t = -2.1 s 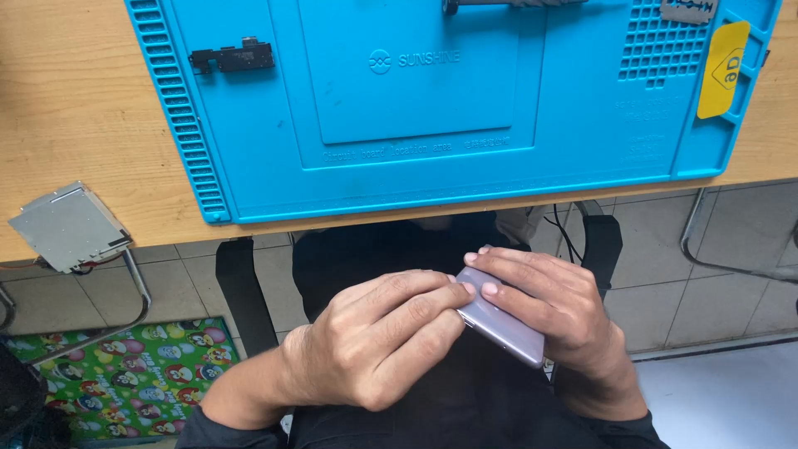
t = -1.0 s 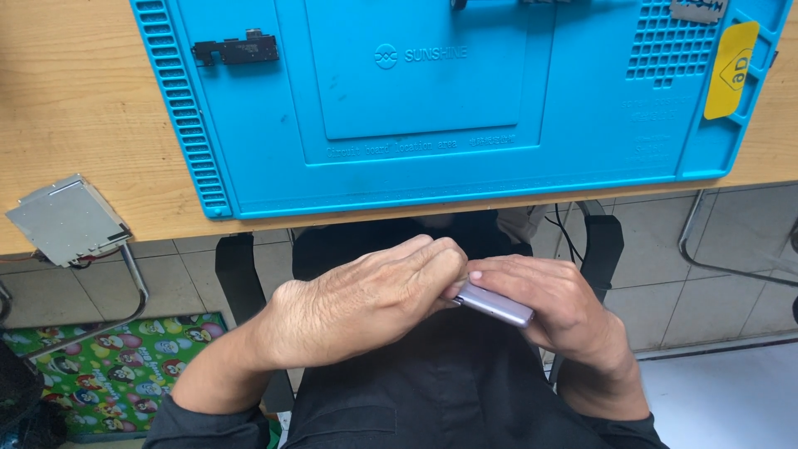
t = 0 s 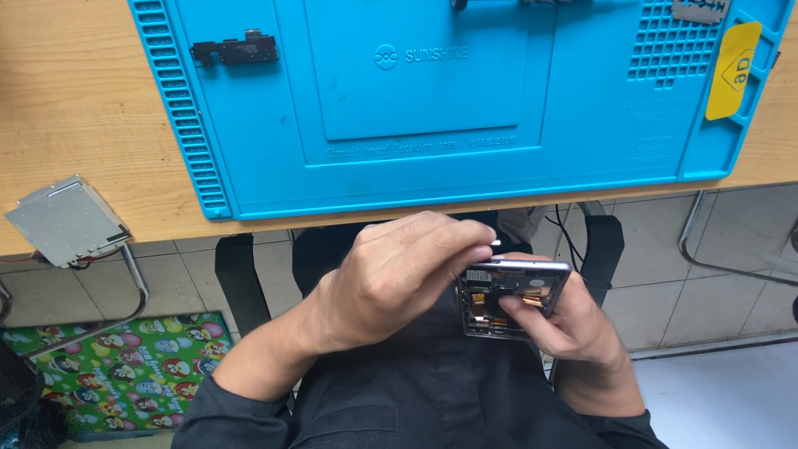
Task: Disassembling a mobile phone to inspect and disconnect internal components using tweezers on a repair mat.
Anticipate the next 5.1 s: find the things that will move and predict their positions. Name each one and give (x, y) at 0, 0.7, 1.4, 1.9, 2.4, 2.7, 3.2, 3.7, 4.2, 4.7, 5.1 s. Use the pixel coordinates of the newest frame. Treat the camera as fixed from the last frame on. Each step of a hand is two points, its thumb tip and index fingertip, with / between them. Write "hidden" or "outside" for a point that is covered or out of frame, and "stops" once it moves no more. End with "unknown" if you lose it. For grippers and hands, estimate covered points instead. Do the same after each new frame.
opened lilac smartphone: (509, 297) (548, 280) (590, 291) (565, 290) (568, 301) (580, 319) (539, 305) (543, 301) (544, 299) (543, 294) (548, 289)
small white pull-out label tab: hidden hidden hidden hidden hidden hidden (559, 258) (568, 238) (559, 227) (540, 215) (546, 216)
right hand: (506, 303)/(500, 257) (547, 286)/(533, 242) (585, 292)/(571, 247) (556, 298)/(560, 245) (527, 310)/(556, 268) (527, 321)/(548, 288) (517, 314)/(531, 259) (526, 307)/(543, 249) (531, 302)/(543, 228) (530, 298)/(544, 218) (535, 293)/(555, 209)

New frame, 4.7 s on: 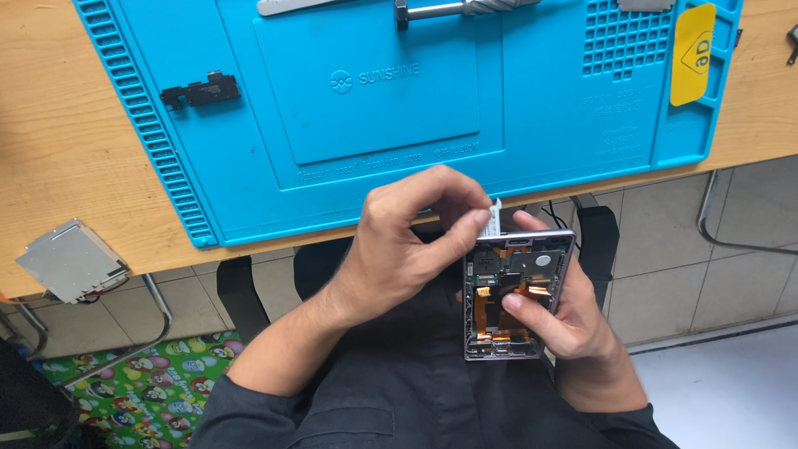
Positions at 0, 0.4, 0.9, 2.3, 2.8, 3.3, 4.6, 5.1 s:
opened lilac smartphone: (514, 296) (517, 291) (517, 290) (522, 327) (496, 367) (447, 376) (421, 405) (425, 404)
left hand: (484, 214)/(484, 209) (489, 246)/(488, 222) (494, 258)/(498, 207) (489, 282)/(490, 236) (470, 344)/(474, 310) (426, 367)/(427, 325) (369, 382)/(396, 344) (375, 379)/(399, 339)
right hand: (510, 299)/(518, 218) (513, 294)/(526, 209) (514, 291)/(531, 208) (535, 345)/(536, 220) (500, 378)/(520, 284) (456, 373)/(463, 291) (431, 412)/(452, 309) (431, 414)/(450, 311)

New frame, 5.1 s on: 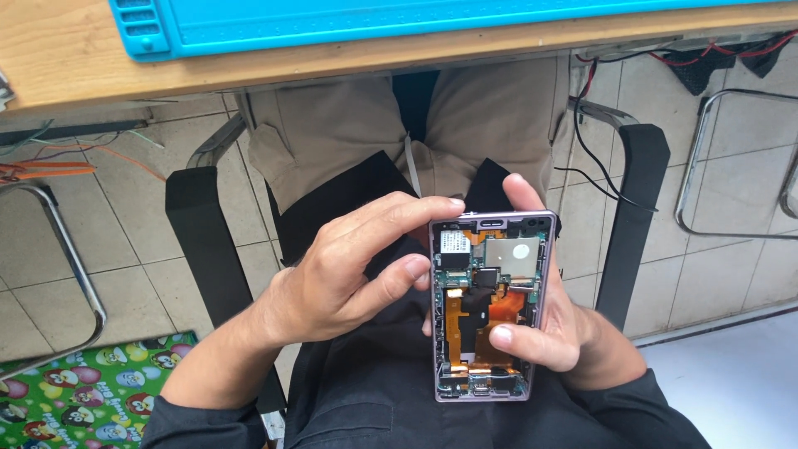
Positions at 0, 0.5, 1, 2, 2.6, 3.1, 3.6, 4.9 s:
opened lilac smartphone: (490, 307) (498, 316) (500, 338) (502, 331) (497, 326) (494, 324) (463, 324) (470, 332)
left hand: (419, 261)/(451, 208) (431, 259)/(455, 201) (433, 253)/(457, 206) (435, 261)/(460, 212) (436, 273)/(460, 222) (435, 281)/(457, 227) (440, 270)/(444, 239) (408, 271)/(417, 249)
right hand: (494, 330)/(514, 184) (498, 326)/(516, 182) (481, 215)/(490, 151) (499, 314)/(511, 174) (508, 352)/(513, 191) (501, 345)/(508, 196) (477, 350)/(485, 209) (484, 354)/(493, 206)

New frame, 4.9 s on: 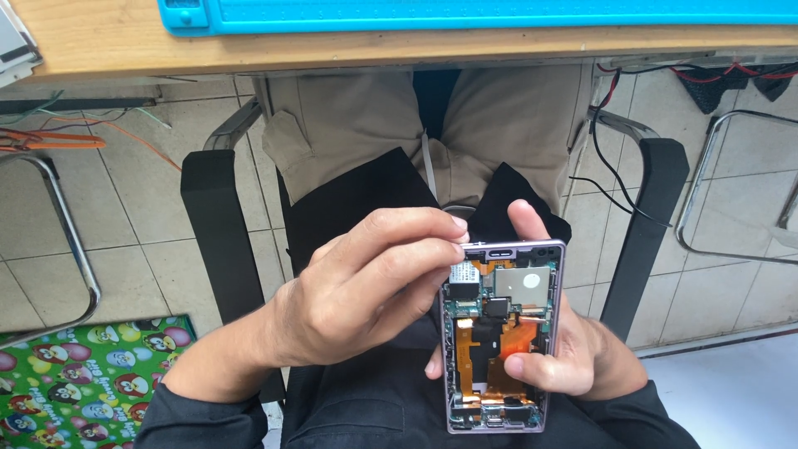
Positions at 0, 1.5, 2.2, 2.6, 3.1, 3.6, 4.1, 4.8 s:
opened lilac smartphone: (500, 337) (488, 330) (494, 332) (493, 335) (560, 199) (732, 227) (726, 249) (723, 252)
left hand: (444, 270)/(455, 249) (446, 250)/(465, 241) (487, 250)/(486, 255) (485, 243)/(487, 246) (452, 206)/(446, 174) (534, 303)/(528, 284) (542, 299)/(551, 287) (537, 301)/(546, 283)
right hand: (509, 359)/(526, 210) (494, 353)/(509, 207) (488, 356)/(500, 211) (496, 358)/(485, 215) (544, 251)/(537, 139) outside/(636, 218) outside/(713, 180) (797, 355)/(691, 193)

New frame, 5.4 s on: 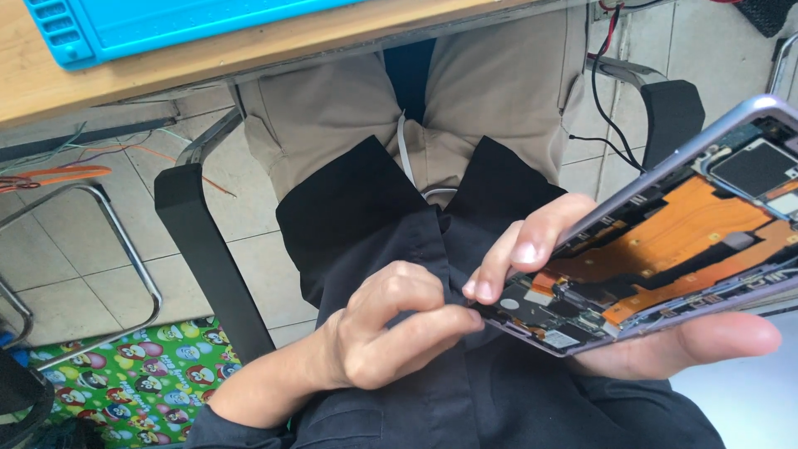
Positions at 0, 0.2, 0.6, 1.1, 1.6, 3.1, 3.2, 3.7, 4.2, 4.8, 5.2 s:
opened lilac smartphone: (655, 243) (651, 242) (657, 248) (650, 249) (644, 250) (604, 192) (603, 188) (592, 186) (633, 133) outside outside
left hand: (474, 324)/(472, 306) (477, 326)/(474, 310) (475, 329)/(472, 310) (477, 310)/(477, 305) (489, 318)/(484, 302) (473, 285)/(463, 203) (470, 284)/(459, 198) (509, 342)/(452, 237) (522, 303)/(471, 122) outside outside
right hand: (745, 350)/(558, 211) (735, 342)/(559, 202) (737, 360)/(582, 206) (737, 368)/(606, 202) (738, 356)/(632, 181) (700, 269)/(524, 168) (687, 256)/(509, 183) (683, 229)/(537, 138) (713, 196)/(548, 73) unknown

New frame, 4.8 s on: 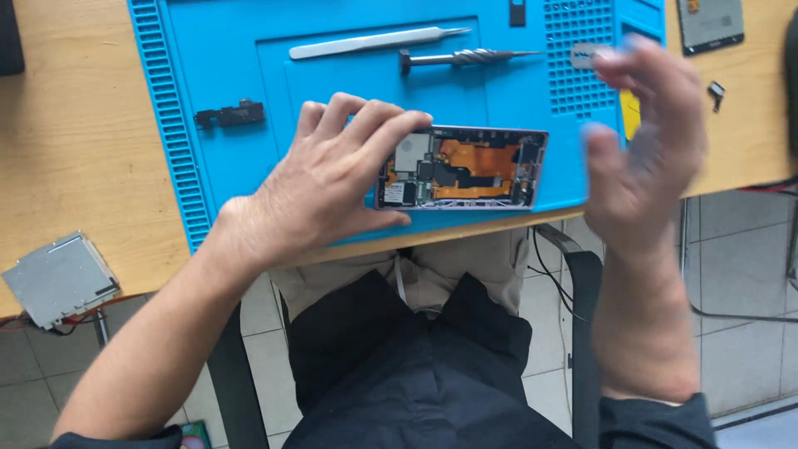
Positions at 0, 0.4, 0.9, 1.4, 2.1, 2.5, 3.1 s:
opened lilac smartphone: (459, 168) (441, 151) (434, 133) (428, 121) (456, 157) (471, 180) (462, 179)
silver precision screwdriver: (471, 57) (462, 53) (478, 66) (489, 76) (496, 42) (532, 48) (530, 43)
left hand: (406, 225)/(420, 121) (393, 220)/(351, 117) (380, 183)/(371, 135) (374, 169)/(374, 133) (411, 229)/(421, 108) (421, 180)/(472, 122) (374, 202)/(522, 152)
right hand: (594, 129)/(636, 59) (479, 61)/(477, 34) (504, 79)/(491, 53) (511, 87)/(502, 65) (500, 56)/(502, 34) (567, 35)/(563, 20) (561, 38)/(558, 20)

